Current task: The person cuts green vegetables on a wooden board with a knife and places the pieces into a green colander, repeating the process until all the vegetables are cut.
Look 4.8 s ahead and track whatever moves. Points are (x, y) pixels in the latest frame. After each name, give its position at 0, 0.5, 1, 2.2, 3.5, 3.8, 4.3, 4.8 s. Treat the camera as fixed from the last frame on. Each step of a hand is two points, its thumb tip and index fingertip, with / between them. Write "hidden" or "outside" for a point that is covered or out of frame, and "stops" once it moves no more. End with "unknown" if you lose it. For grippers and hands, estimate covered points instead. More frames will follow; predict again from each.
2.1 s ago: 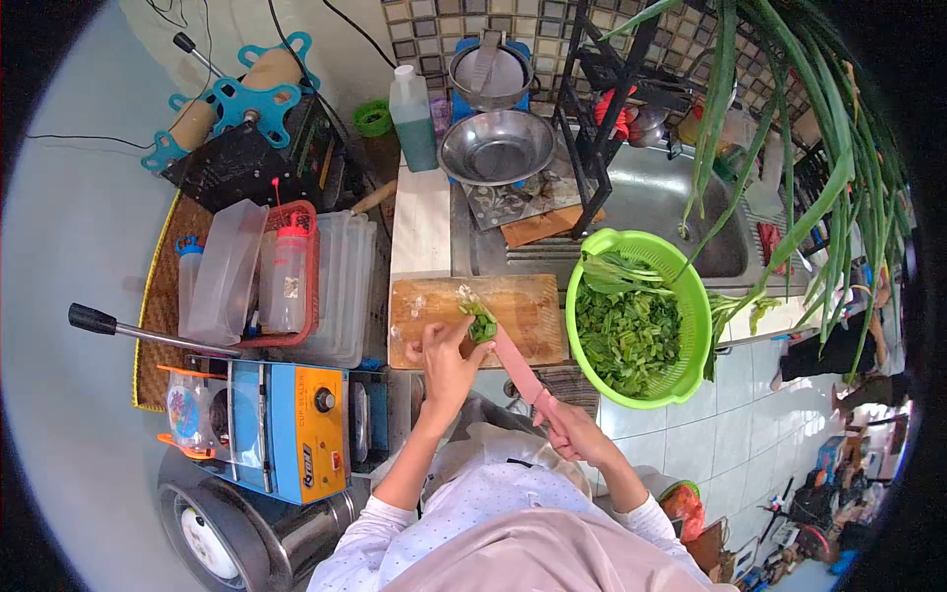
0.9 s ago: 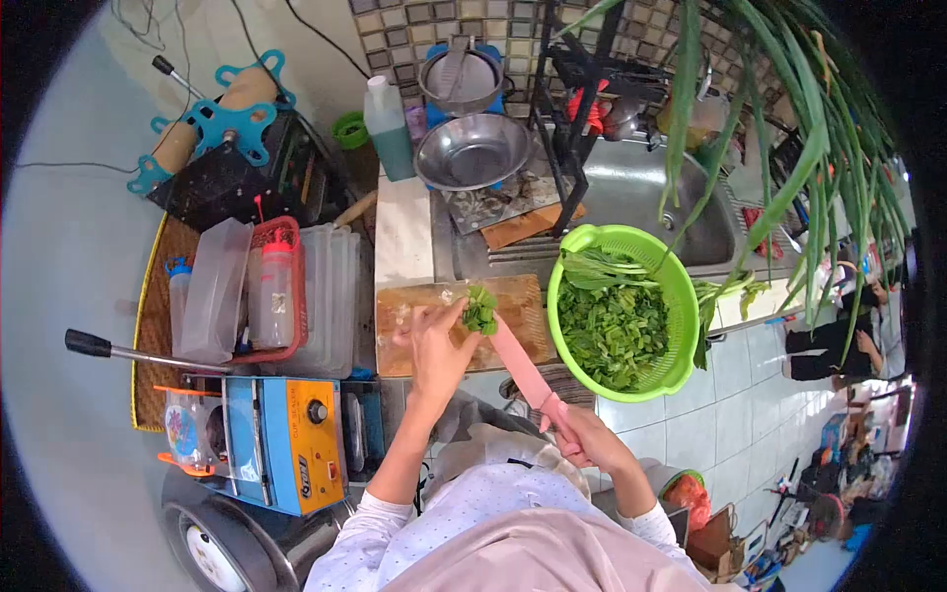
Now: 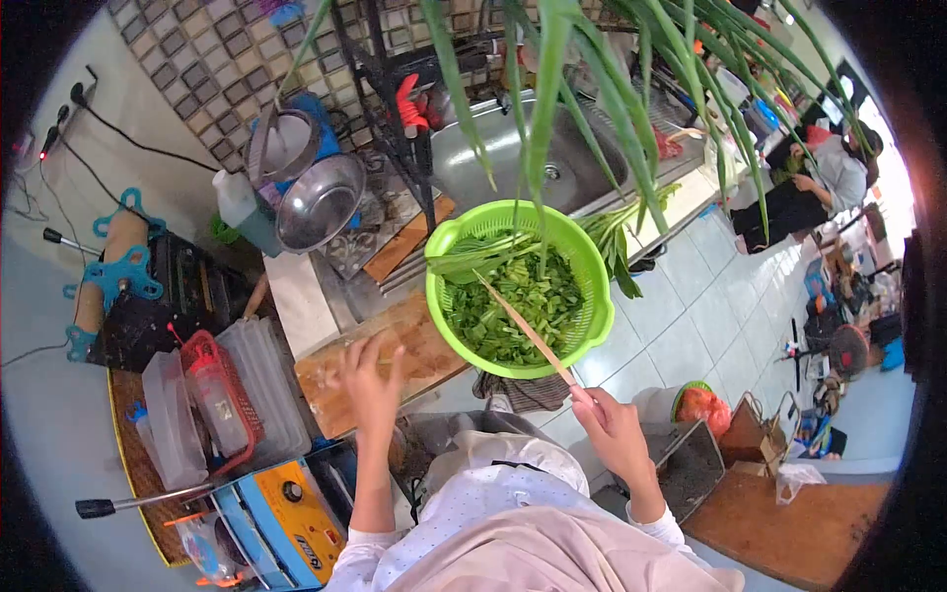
pink kitchen knife: (543, 348) (555, 344) (607, 338) (446, 370) (435, 372) (429, 370) (430, 365) (423, 378)
leafy green stalk: hidden hidden (488, 256) (378, 377) (369, 393) (368, 394) stops
left hand: (404, 350)/(389, 337) (408, 360)/(400, 358) (520, 266)/(510, 258) (376, 382)/(370, 375) (397, 360)/(394, 358) (396, 361)/(394, 359) (391, 368)/(385, 360) (390, 373)/(384, 369)
right hand: (578, 405)/(582, 396) (586, 415)/(590, 404) (616, 400)/(592, 409) (494, 406)/(499, 412) (485, 409)/(504, 408) (473, 402)/(489, 401) (474, 393)/(487, 393) (473, 411)/(485, 406)

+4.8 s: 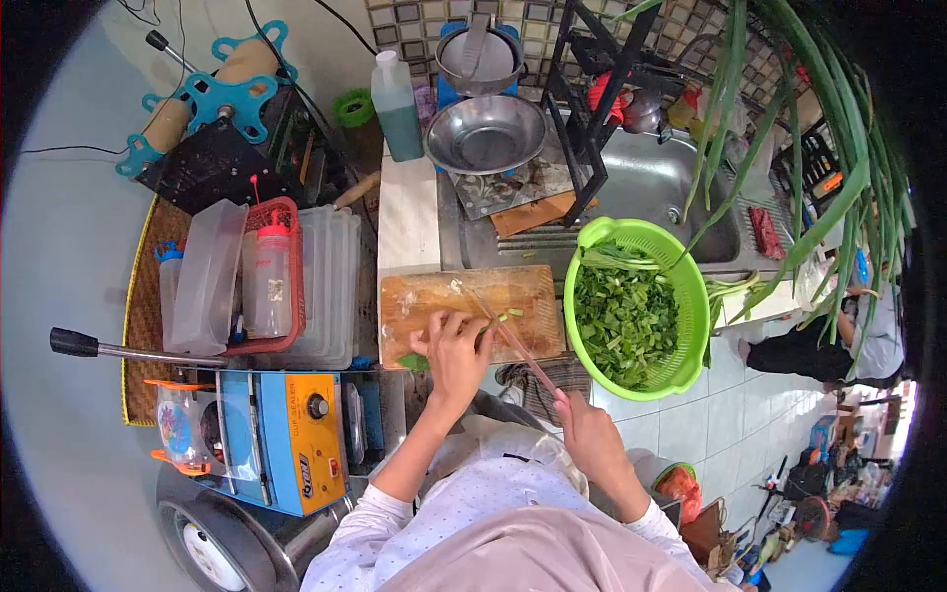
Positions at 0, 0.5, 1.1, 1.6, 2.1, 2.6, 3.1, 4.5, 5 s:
pink kitchen knife: (522, 352) (515, 345) (521, 346) (516, 350) (509, 345) (514, 342) (504, 357) (499, 350) (483, 340)
leafy green stalk: (448, 343) (447, 344) (447, 343) (447, 343) (446, 342) (452, 342) (455, 343) (462, 335) (470, 331)
left hand: (488, 332)/(485, 325) (488, 332)/(485, 328) (485, 330)/(480, 324) (483, 332)/(481, 326) (482, 331)/(480, 327) (478, 336)/(473, 324) (475, 342)/(471, 335) stops
right hand: (559, 405)/(566, 405) (542, 388)/(551, 388) (558, 393)/(564, 397) (555, 403)/(564, 404) (542, 398)/(554, 399) (547, 385)/(558, 390) (543, 411)/(555, 415) (542, 401)/(554, 403) (516, 386)/(533, 387)

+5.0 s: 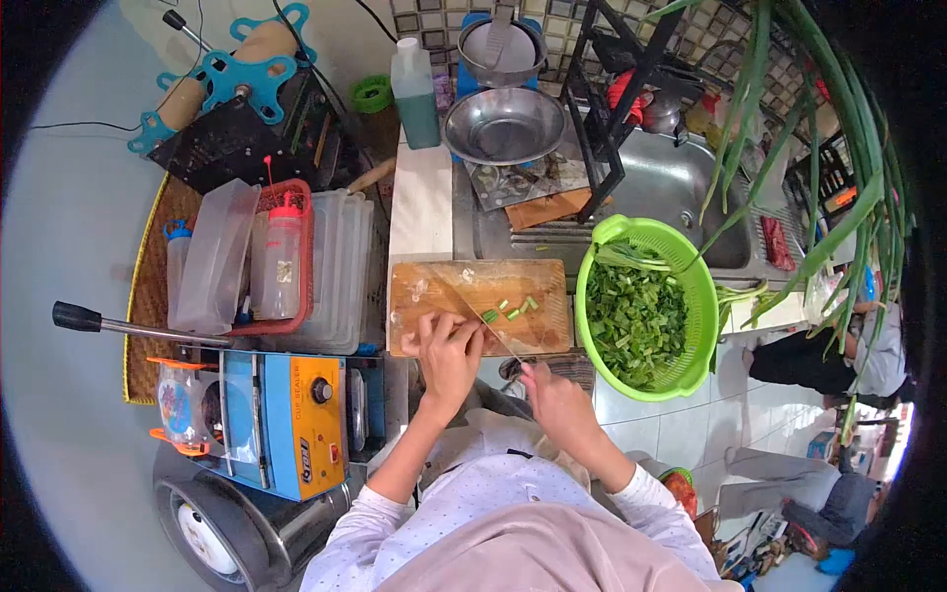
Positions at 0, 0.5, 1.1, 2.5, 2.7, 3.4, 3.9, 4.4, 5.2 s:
pink kitchen knife: (493, 332) (510, 341) (496, 345) (494, 339) (489, 338) (499, 343) (485, 355) (479, 343) (537, 364)
leafy green stalk: (479, 321) (491, 319) (489, 318) (497, 312) stops
left hand: (478, 334)/(476, 327) (473, 332)/(471, 323) (470, 340)/(468, 330) (474, 337)/(469, 330) (475, 342)/(471, 334) (460, 342)/(456, 331) (461, 343)/(453, 339) (426, 322)/(423, 324) (508, 328)/(494, 291)
right hand: (524, 379)/(540, 381) (542, 383)/(555, 388) (532, 399)/(548, 398) (535, 388)/(546, 391) (525, 388)/(542, 393) (533, 387)/(547, 391) (525, 403)/(542, 403) (516, 381)/(533, 381) (564, 391)/(548, 411)

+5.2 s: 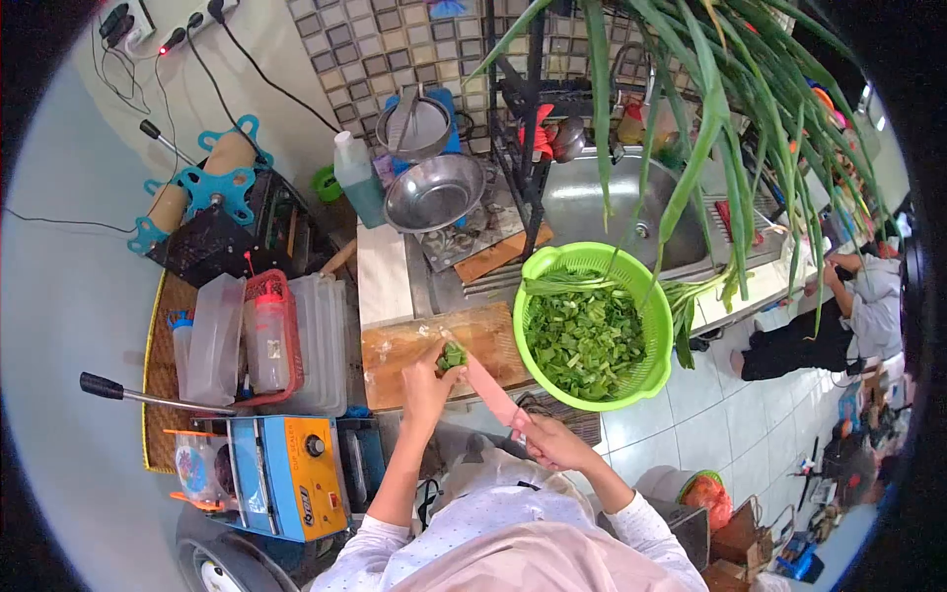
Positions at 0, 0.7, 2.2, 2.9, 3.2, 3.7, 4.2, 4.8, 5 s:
pink kitchen knife: (494, 397) (642, 372) (527, 379) (507, 380) (512, 390) (511, 393) (502, 376) stops
leafy green stalk: (451, 357) (590, 328) hidden hidden hidden hidden hidden hidden hidden
slender green stalk: hidden hidden (442, 358) (417, 369) (422, 379) (428, 386) (424, 387) (421, 388) (417, 390)
left hand: (463, 369)/(445, 340) (587, 357)/(585, 327) (426, 376)/(423, 368) (461, 360)/(459, 355) (467, 362)/(464, 355) (469, 360)/(467, 356) (465, 361)/(463, 354) (459, 360)/(456, 355) (456, 363)/(453, 357)
right hand: (521, 416)/(516, 437) (646, 444)/(646, 449) (569, 428)/(563, 426) (540, 424)/(551, 423) (545, 433)/(554, 435) (543, 436)/(555, 441) (528, 414)/(538, 420) stops

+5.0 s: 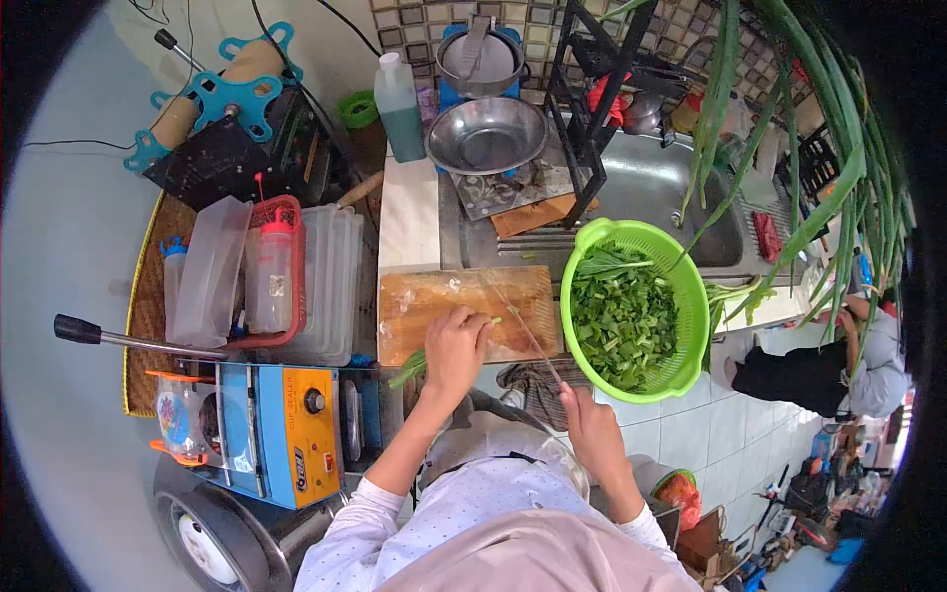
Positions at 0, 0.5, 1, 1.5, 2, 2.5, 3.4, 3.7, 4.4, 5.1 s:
pink kitchen knife: (537, 346) (533, 353) (524, 356) (514, 336) (514, 342) (499, 336) (510, 348) (505, 338) (505, 344) (500, 338)
slender green stalk: (440, 351) (444, 348) (441, 349) (437, 349) (444, 347) (442, 349) (444, 347) (446, 345) (453, 337) (455, 335)
left hand: (487, 327)/(485, 320) (493, 319)/(488, 311) (487, 325)/(483, 318) (481, 328)/(483, 320) (484, 324)/(483, 319) (480, 327)/(480, 321) (480, 326)/(476, 320) (482, 328)/(479, 318) (478, 331)/(471, 319) (473, 339)/(467, 326)
right hand: (565, 395)/(569, 399) (560, 400)/(561, 399) (555, 405)/(562, 408) (545, 379)/(554, 388) (549, 387)/(559, 399) (529, 383)/(542, 389) (546, 398)/(553, 403) (533, 381)/(542, 387) (542, 390)/(544, 392) (533, 378)/(536, 376)

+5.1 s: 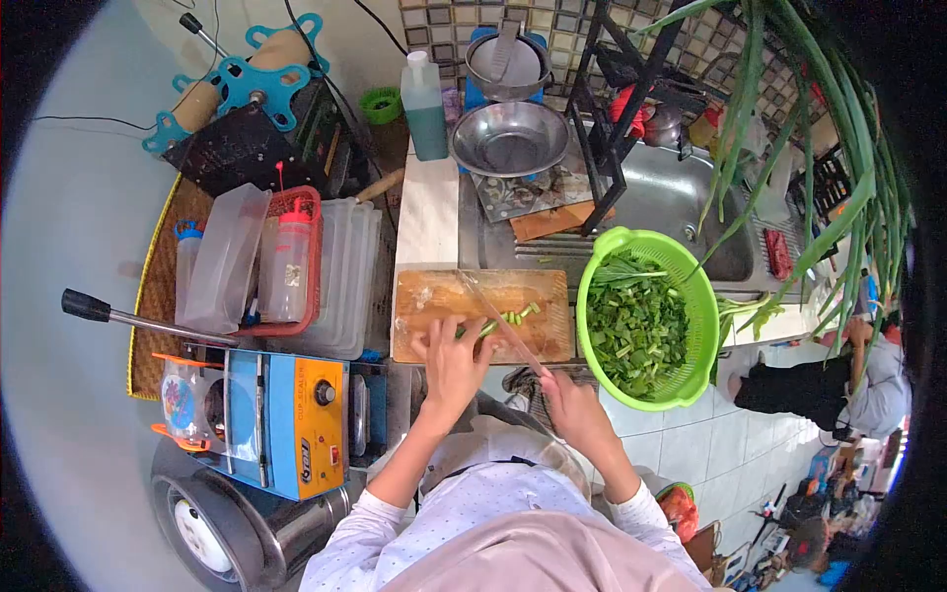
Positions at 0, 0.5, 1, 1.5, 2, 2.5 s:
left hand: (488, 339)/(483, 325) (484, 333)/(479, 327) (466, 334)/(462, 328) (483, 334)/(480, 329) (479, 343)/(478, 333) (485, 339)/(479, 324)
right hand: (546, 380)/(548, 379) (553, 396)/(560, 400) (564, 387)/(568, 386) (551, 401)/(558, 404) (535, 375)/(546, 380) (551, 397)/(558, 400)

